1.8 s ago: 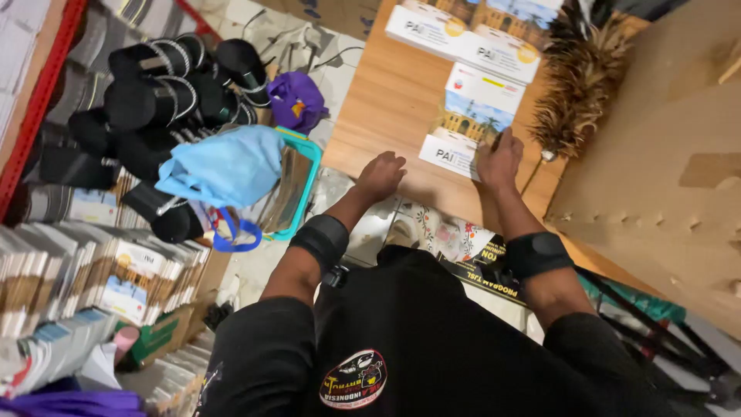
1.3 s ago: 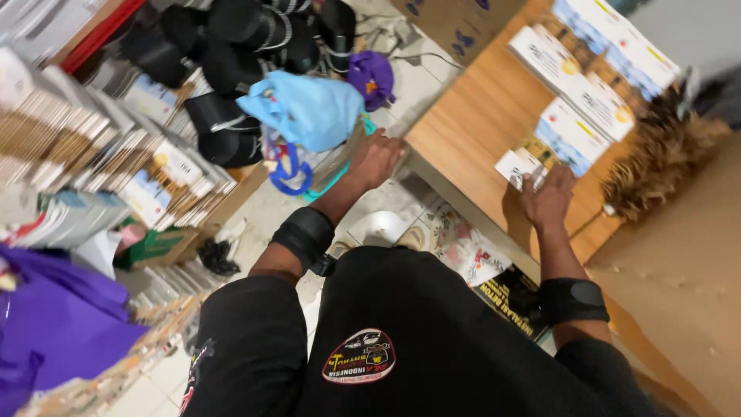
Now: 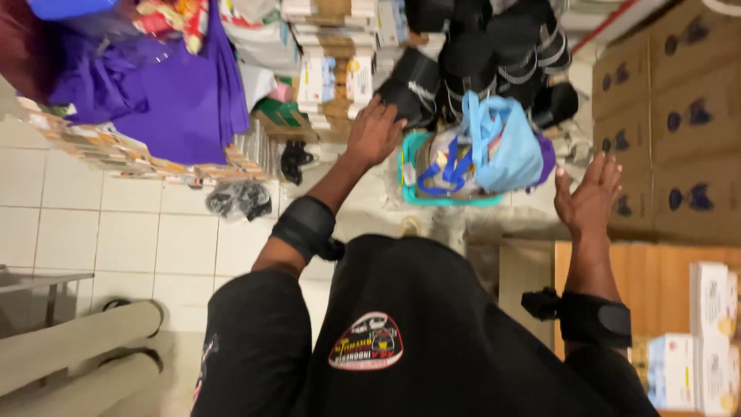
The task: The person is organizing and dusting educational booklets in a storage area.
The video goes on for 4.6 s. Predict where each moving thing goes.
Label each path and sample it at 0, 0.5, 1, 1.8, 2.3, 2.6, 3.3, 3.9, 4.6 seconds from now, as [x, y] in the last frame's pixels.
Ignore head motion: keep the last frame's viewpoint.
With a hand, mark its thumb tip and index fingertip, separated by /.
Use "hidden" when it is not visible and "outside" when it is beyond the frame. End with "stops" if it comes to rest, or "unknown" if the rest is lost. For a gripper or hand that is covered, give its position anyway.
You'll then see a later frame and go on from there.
left hand: [403, 123]/[394, 114] [370, 120]/[358, 116] [304, 113]/[292, 108] [253, 87]/[241, 84] [270, 5]/[257, 4] outside outside outside outside
right hand: [558, 171]/[604, 152] [538, 126]/[576, 97] [465, 93]/[497, 56] [386, 59]/[412, 21] outside outside outside outside outside

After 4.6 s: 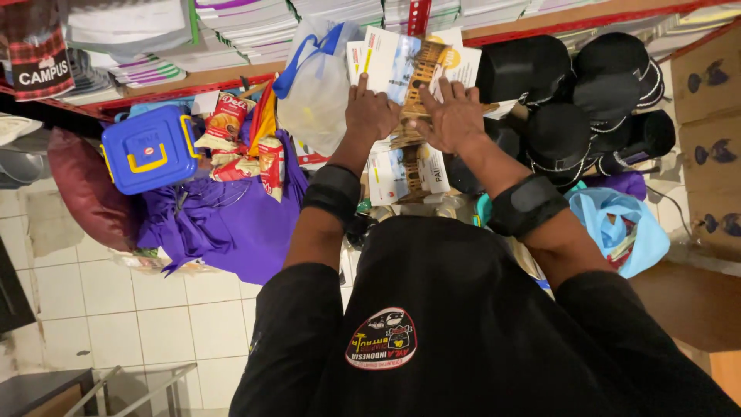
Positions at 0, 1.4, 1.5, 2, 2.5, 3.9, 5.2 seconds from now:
small bunch of white PAI booklets: [419, 72] [414, 77] [410, 76] [412, 86] [416, 84] [417, 95] [414, 88]
left hand: [392, 101]/[379, 98] [402, 104]/[387, 98] [402, 102]/[385, 97] [400, 108]/[383, 105] [393, 102]/[379, 97] [390, 95]/[387, 88] [397, 74]/[378, 79]
right hand: [413, 126]/[424, 86] [421, 88]/[432, 60] [419, 87]/[430, 55] [418, 100]/[433, 70] [418, 97]/[435, 71] [421, 108]/[444, 87] [429, 96]/[457, 67]

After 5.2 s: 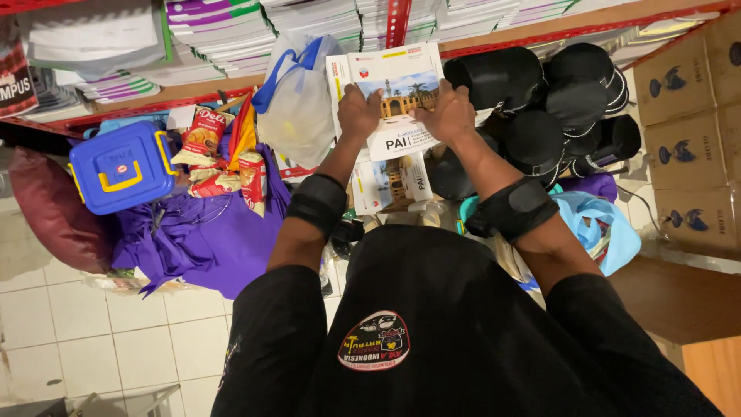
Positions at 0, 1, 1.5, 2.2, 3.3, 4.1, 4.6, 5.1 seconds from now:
small bunch of white PAI booklets: [396, 102] [397, 97] [396, 94] [395, 95] [465, 82] [568, 123] [644, 201] [693, 275]
left hand: [380, 91]/[361, 96] [371, 83]/[363, 97] [371, 82]/[367, 94] [369, 83]/[366, 95] [439, 59]/[439, 63] [556, 90]/[537, 95] [649, 168]/[623, 167] [703, 248]/[688, 237]
right hand: [412, 113]/[439, 85] [427, 80]/[429, 78] [424, 80]/[420, 81] [423, 86]/[419, 86] [511, 86]/[503, 73] [604, 150]/[609, 135] [669, 238]/[676, 224] [716, 315]/[726, 299]

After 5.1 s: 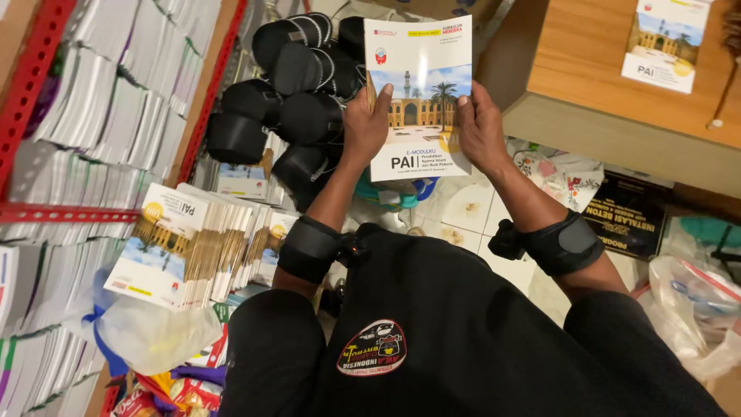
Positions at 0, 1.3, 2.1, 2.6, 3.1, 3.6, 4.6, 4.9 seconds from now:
small bunch of white PAI booklets: [419, 98] [512, 102] [601, 127] [611, 93] [603, 77] [630, 68] [665, 42] [668, 20]
left hand: [390, 87]/[387, 86] [491, 81]/[476, 87] [582, 109]/[565, 109] [594, 73]/[572, 82] [588, 55]/[571, 58] [612, 47]/[591, 55] [652, 23]/[630, 29] [653, 3]/[632, 9]
right hand: [461, 97]/[454, 81] [557, 117]/[557, 103] [652, 140]/[651, 122] [660, 109]/[658, 94] [647, 93]/[649, 77] [681, 79]/[679, 63] [717, 48]/[713, 32] [723, 25]/[719, 8]

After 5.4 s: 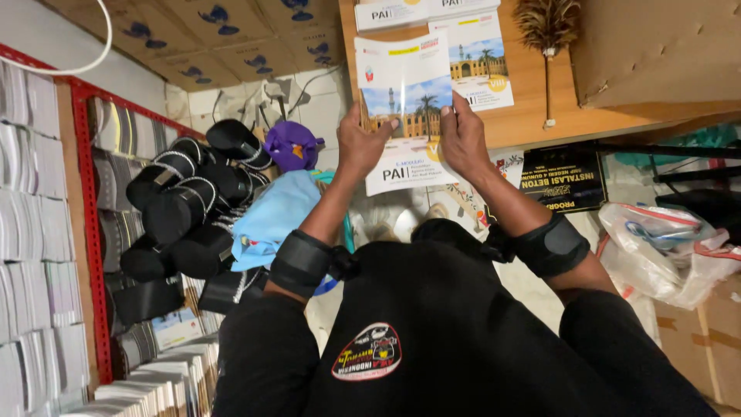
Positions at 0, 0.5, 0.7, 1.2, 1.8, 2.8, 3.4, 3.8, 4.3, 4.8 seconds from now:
small bunch of white PAI booklets: [406, 112] [422, 78] [425, 71] [412, 41] [400, 5] outside outside outside stops
brown feather duster: [546, 21] [546, 21] [546, 21] [546, 21] [546, 21] [546, 21] [546, 21] [546, 21] [546, 21] [540, 3]
left hand: [393, 122]/[381, 105] [405, 92]/[397, 77] [405, 85]/[398, 69] [393, 57]/[386, 38] [380, 14]/outside outside outside outside outside outside
right hand: [446, 107]/[442, 88] [464, 70]/[457, 55] [464, 64]/[460, 42] [449, 33]/[445, 13] outside outside outside [547, 17]/[562, 1] [536, 49]/[555, 27] [540, 35]/[564, 6]

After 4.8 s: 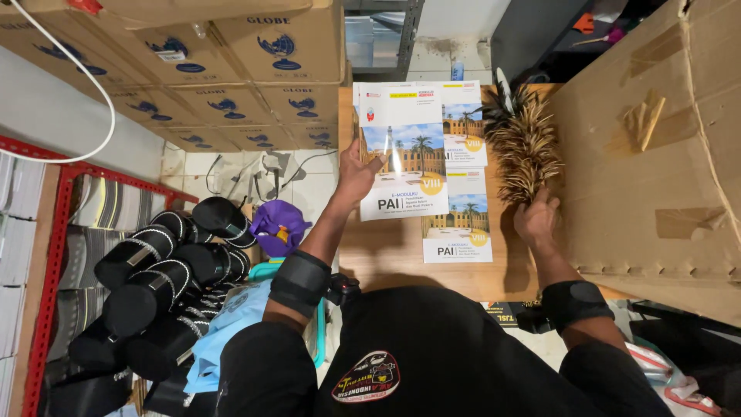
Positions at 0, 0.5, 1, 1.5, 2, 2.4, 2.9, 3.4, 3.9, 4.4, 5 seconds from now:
brown feather duster: [527, 147] [517, 127] [512, 114] [495, 113] [472, 115] [450, 130] [408, 166] [411, 164] [480, 123] [435, 149] [470, 125]
left hand: [386, 156]/[382, 140] [389, 151]/[386, 133] [391, 152]/[387, 134] [391, 152]/[387, 134] [390, 153]/[386, 135] [391, 151]/[390, 134] [377, 173]/[382, 156] [383, 163]/[387, 152] [389, 158]/[385, 139] [378, 158]/[376, 140] [387, 158]/[382, 138]
right hand: [522, 204]/[545, 184] [520, 193]/[543, 168] [517, 190]/[535, 161] [512, 189]/[522, 161] [500, 192]/[505, 166] [489, 200]/[489, 175] [467, 222]/[460, 198] [468, 223]/[462, 203] [502, 198]/[510, 168] [487, 211]/[483, 191] [495, 200]/[503, 170]

